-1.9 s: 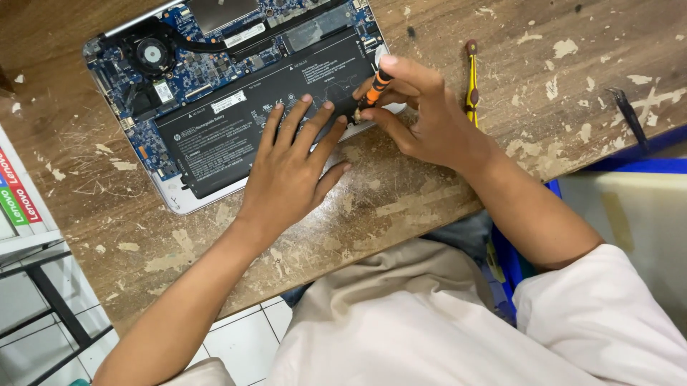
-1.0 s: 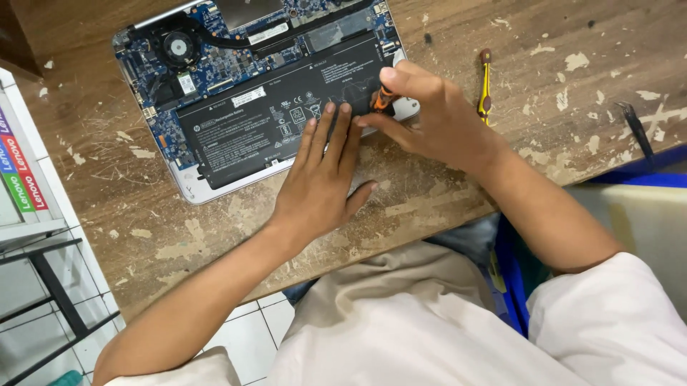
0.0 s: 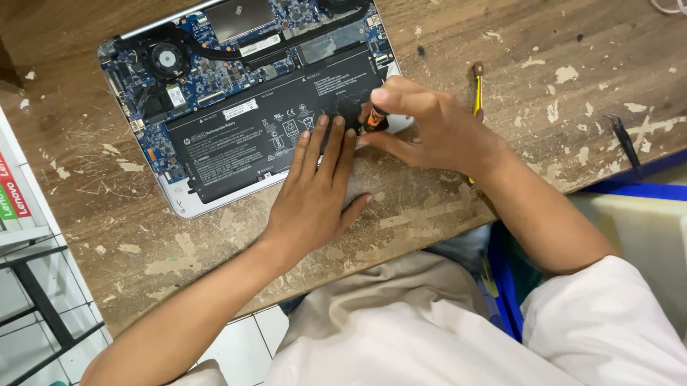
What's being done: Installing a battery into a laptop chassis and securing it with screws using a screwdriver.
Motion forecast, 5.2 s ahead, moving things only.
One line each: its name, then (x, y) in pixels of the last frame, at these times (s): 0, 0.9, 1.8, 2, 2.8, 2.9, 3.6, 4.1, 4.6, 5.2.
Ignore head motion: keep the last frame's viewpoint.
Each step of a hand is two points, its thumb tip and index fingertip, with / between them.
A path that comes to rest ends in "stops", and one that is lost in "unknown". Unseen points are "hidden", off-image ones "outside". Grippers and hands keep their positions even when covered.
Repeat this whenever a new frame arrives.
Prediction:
orange and black screwdriver: (375, 118) (377, 111) (375, 113) (367, 109) (289, 66) (290, 65) (292, 74) (305, 67) (312, 61) (312, 60)
left hand: (375, 196)/(353, 133) (371, 196)/(348, 135) (372, 199)/(349, 136) (367, 191)/(348, 131) (261, 115)/(256, 92) (263, 115)/(252, 90) (263, 120)/(259, 109) (252, 114)/(249, 106) (258, 116)/(251, 107) (258, 120)/(249, 108)
right hand: (364, 141)/(379, 97) (368, 133)/(382, 87) (358, 137)/(383, 95) (360, 132)/(369, 81) (275, 80)/(303, 5) (279, 81)/(306, 3) (277, 93)/(297, 20) (287, 77)/(314, 12) (297, 72)/(325, 13) (299, 72)/(325, 29)

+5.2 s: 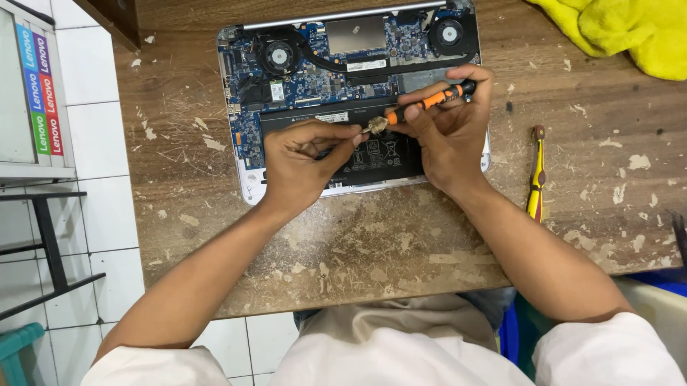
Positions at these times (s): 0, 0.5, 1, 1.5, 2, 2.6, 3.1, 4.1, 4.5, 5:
orange and black screwdriver: (427, 103) (432, 79) (386, 53) (376, 78) (372, 80) (364, 91) (361, 91) (363, 95) (373, 96) (365, 95)
left hand: (360, 142)/(357, 130) (356, 140)/(339, 92) (350, 142)/(327, 114) (353, 145)/(337, 119) (352, 143)/(342, 115) (352, 145)/(343, 114) (353, 145)/(342, 116) stops
right hand: (412, 110)/(449, 80) (409, 86)/(464, 44) (371, 76)/(409, 10) (367, 98)/(393, 44) (366, 101)/(381, 50) (362, 109)/(364, 64) (363, 111)/(365, 67) (361, 113)/(365, 78) (366, 115)/(384, 72) (357, 117)/(369, 70)

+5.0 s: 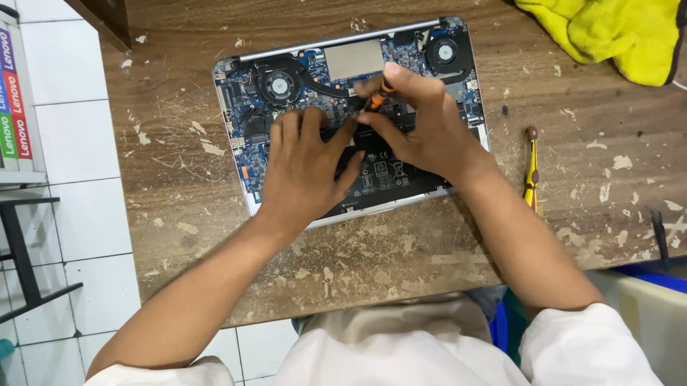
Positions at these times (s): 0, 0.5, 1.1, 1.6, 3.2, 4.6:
orange and black screwdriver: (378, 99) (375, 96) (379, 96) (383, 91) (544, 57) (506, 116)
left hand: (360, 150)/(349, 122) (360, 149)/(350, 118) (361, 150)/(350, 119) (377, 168)/(338, 137) (401, 203)/(370, 125) (399, 183)/(373, 106)
right hand: (365, 119)/(387, 74) (370, 113)/(385, 67) (367, 120)/(387, 72) (358, 119)/(393, 65) (514, 72)/(543, 42) outside

